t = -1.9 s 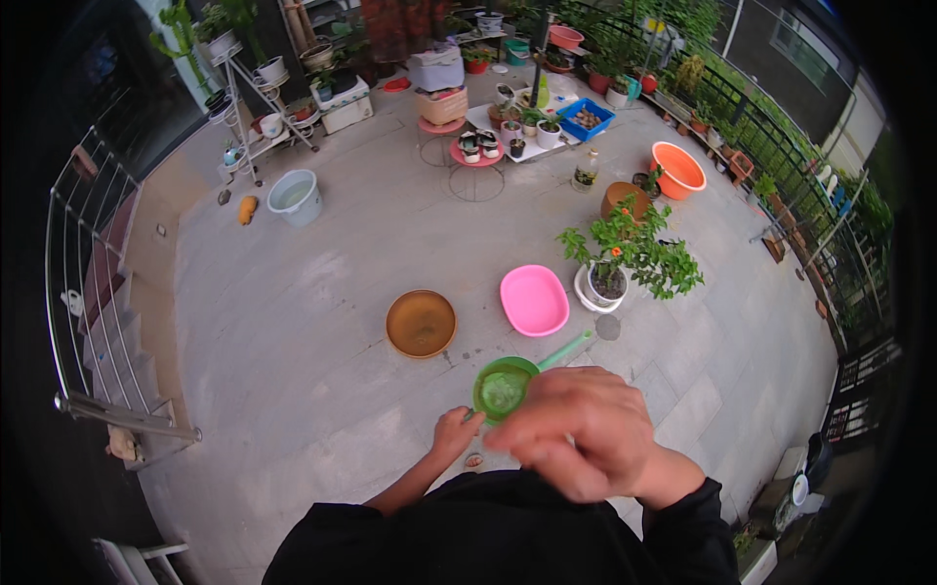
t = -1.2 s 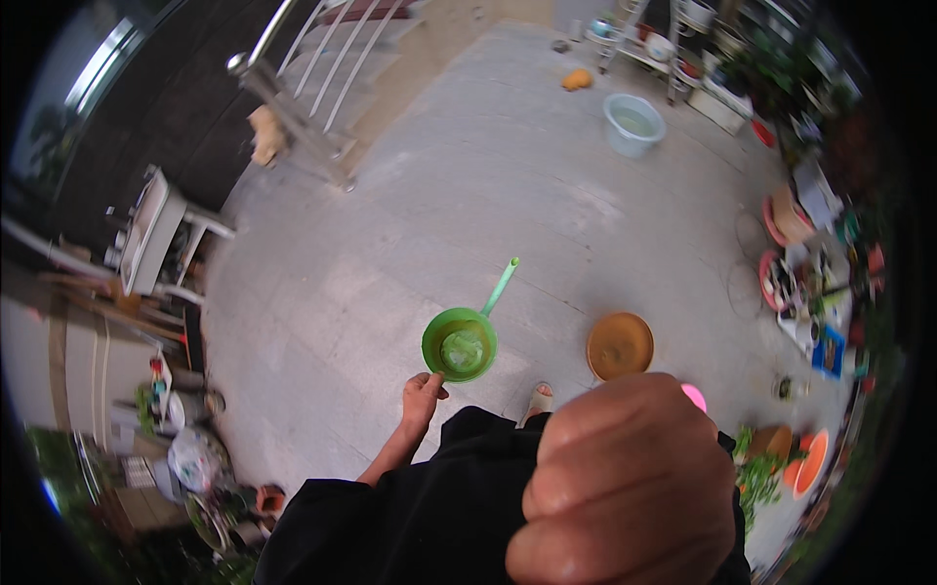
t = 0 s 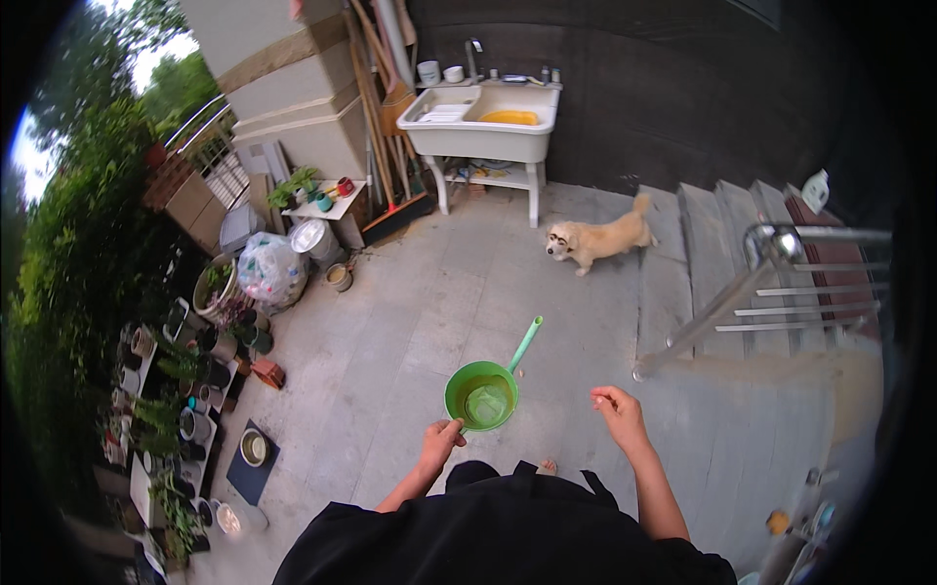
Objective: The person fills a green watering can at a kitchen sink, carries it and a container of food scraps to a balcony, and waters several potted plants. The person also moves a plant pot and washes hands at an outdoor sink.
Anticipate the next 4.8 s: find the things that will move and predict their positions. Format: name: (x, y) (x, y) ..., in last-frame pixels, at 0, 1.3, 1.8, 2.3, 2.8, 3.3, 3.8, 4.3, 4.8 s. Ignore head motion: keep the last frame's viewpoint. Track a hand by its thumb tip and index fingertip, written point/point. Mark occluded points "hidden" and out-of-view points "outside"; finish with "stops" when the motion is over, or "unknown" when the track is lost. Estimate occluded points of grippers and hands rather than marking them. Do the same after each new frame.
green watering can: (482, 395) (373, 222) (355, 218) (345, 218) (343, 227) (336, 186) stops
left hand: (458, 420)/(462, 433) (370, 230)/(378, 239) (354, 225)/(359, 235) (345, 226)/(349, 230) (340, 232)/(342, 241) (348, 182)/(349, 187) (405, 99)/(408, 101) (483, 71)/(485, 68) (489, 85)/(491, 84)
right hand: (600, 400)/(595, 395) (482, 134)/(478, 137) (456, 132)/(455, 136) (416, 129)/(417, 133) (409, 126)/(410, 130) (425, 117)/(425, 120) (473, 103)/(472, 104) (492, 90)/(489, 95) (493, 84)/(492, 85)

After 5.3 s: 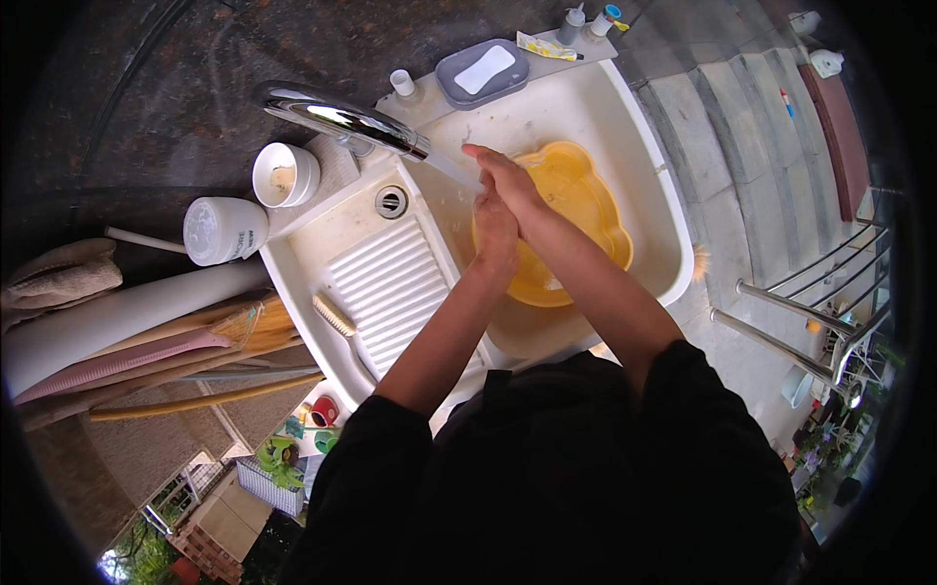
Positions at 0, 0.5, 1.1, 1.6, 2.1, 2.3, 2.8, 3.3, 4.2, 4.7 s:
white soap bar: (485, 69) (485, 69) (485, 69) (470, 82) (483, 65) (484, 174) hidden hidden hidden (358, 436)
chrome faucet with lever: (344, 120) (344, 120) (336, 133) (345, 128) (304, 113) stops
left hand: (487, 175)/(494, 166) (438, 165)/(450, 159) (380, 131)/(393, 130) (356, 111)/(353, 103) (406, 179)/(421, 173) (420, 213)/(439, 197) (382, 315)/(384, 272) (348, 381)/(348, 343) (333, 421)/(321, 382) (341, 421)/(331, 394)
right hand: (466, 171)/(473, 161) (471, 198)/(458, 189) (459, 158)/(456, 158) (482, 84)/(462, 69) (484, 74)/(480, 58) (482, 177)/(465, 151) (350, 284)/(344, 250) (350, 403)/(336, 370) (317, 404)/(299, 376) (380, 455)/(372, 446)

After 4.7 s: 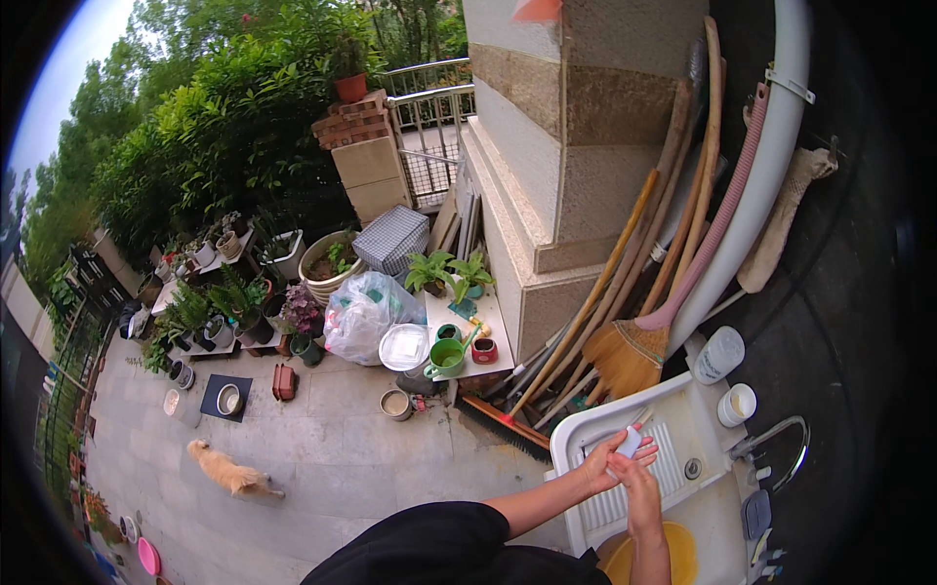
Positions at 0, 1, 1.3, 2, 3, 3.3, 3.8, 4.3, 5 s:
white soap bar: (627, 446) (658, 472) (666, 478) (659, 534) (757, 516) stops
left hand: (626, 430)/(643, 427) (635, 440)/(662, 440) (664, 469)/(679, 483) (710, 516)/(707, 510) (731, 500)/(723, 513) (714, 490)/(710, 505) (670, 477)/(678, 467) (499, 452)/(499, 431) (405, 487)/(414, 505)
right hand: (631, 466)/(618, 454) (620, 480)/(631, 452) (666, 466)/(671, 456) (692, 503)/(682, 490) (755, 524)/(748, 523) (744, 522)/(738, 518) (670, 510)/(671, 484) (491, 510)/(502, 480) (459, 484)/(453, 471)

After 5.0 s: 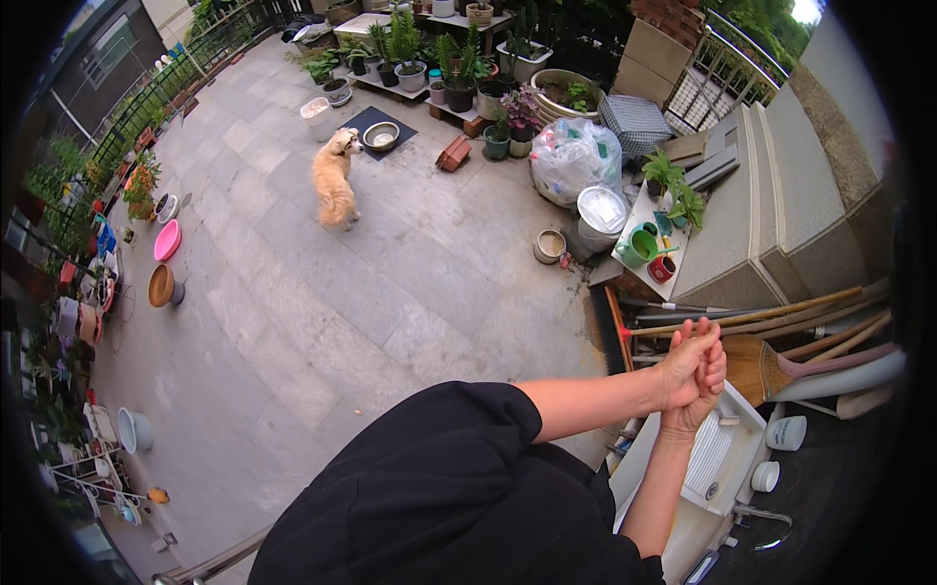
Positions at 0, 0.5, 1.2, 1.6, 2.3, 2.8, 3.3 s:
left hand: (711, 329)/(714, 349) (653, 269)/(663, 281) (651, 298)/(673, 293) (651, 319)/(626, 272) (413, 265)/(426, 308) (276, 253)/(281, 225) (282, 154)/(283, 145)
right hand: (710, 356)/(704, 342) (656, 303)/(651, 281) (681, 286)/(654, 277) (630, 285)/(607, 276) (444, 325)/(444, 316) (268, 228)/(268, 207) (267, 146)/(273, 143)

